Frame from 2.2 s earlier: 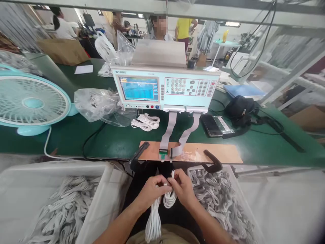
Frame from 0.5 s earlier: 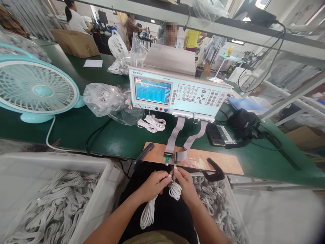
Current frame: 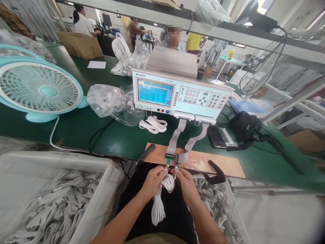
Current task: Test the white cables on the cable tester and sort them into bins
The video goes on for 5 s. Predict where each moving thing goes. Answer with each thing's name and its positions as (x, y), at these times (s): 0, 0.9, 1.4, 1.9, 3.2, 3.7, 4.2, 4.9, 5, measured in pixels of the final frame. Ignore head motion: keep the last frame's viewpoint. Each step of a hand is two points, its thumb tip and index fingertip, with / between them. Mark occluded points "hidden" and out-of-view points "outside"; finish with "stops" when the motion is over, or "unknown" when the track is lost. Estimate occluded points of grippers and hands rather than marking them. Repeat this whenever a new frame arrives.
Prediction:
coiled white cable: (169, 182) (171, 182) (171, 183) (171, 183) (172, 180) (175, 201) hidden hidden hidden
coiled white cable: (158, 207) (164, 206) (164, 206) (165, 204) hidden (164, 210) (176, 218) (172, 205) (171, 204)
left hand: (168, 170)/(167, 179) (169, 170)/(169, 178) (169, 170)/(169, 179) (169, 169)/(170, 177) (172, 165)/(169, 175) (178, 189)/(174, 190) (182, 184)/(178, 189) (169, 198)/(174, 184) (169, 196)/(173, 184)

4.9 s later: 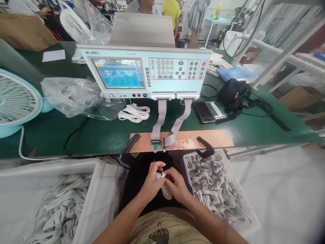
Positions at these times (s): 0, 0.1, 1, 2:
coiled white cable: (165, 186) (163, 185) (161, 167) (162, 168)
left hand: (161, 180)/(165, 166) (161, 178)/(164, 167) (161, 159)/(161, 163) (155, 154)/(157, 162)
right hand: (164, 180)/(163, 179) (164, 178)/(164, 177) (164, 158)/(166, 160) (162, 155)/(162, 156)

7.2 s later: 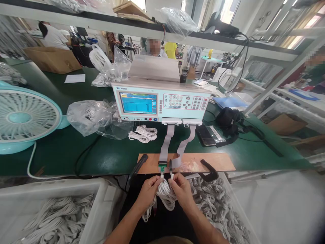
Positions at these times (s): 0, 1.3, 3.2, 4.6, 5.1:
coiled white cable: (153, 203) (153, 205) (182, 210) (166, 211) (167, 213)
coiled white cable: (147, 213) (147, 216) (174, 216) hidden hidden
left hand: (164, 179)/(163, 187) (164, 177)/(164, 184) (185, 206)/(177, 194) (169, 208)/(173, 202) unknown
right hand: (170, 179)/(173, 184) (171, 175)/(173, 183) (226, 201)/(223, 200) (172, 213)/(166, 210) unknown

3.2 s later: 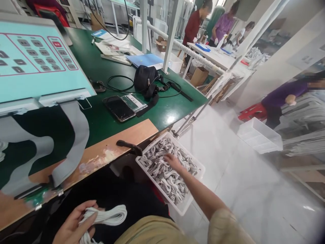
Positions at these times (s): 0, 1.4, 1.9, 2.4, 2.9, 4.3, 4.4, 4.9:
coiled white cable: (104, 216) outside outside outside (56, 241) (53, 225) stops
coiled white cable: (86, 238) hidden hidden hidden outside outside outside outside
left hand: (103, 212)/(97, 202) outside/(76, 228) unknown
right hand: (164, 159)/(163, 159) (79, 241)/outside unknown

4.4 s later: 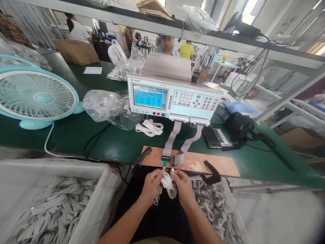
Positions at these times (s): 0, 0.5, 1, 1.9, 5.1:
coiled white cable: (157, 195) (162, 194) (162, 192) (161, 193) (173, 205)
left hand: (165, 171)/(166, 178) (165, 172)/(168, 173) (166, 172)/(168, 177) (166, 171)/(167, 179) (178, 194)/(176, 198)
right hand: (171, 173)/(171, 178) (172, 172)/(169, 175) (172, 171)/(168, 172) (173, 171)/(170, 177) (177, 191)/(176, 194)

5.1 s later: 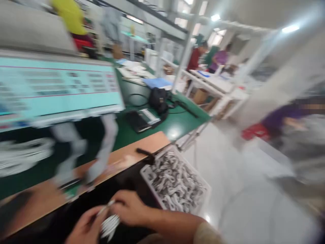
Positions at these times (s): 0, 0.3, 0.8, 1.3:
coiled white cable: (110, 226) (86, 223) (86, 216) (88, 213)
left hand: (114, 207)/(117, 211) (77, 214)/(82, 208) (74, 209)/(83, 214) (70, 207)/(79, 214)
right hand: (108, 207)/(108, 212) (83, 206)/(87, 210) (85, 198)/(85, 203) (82, 196)/(86, 202)

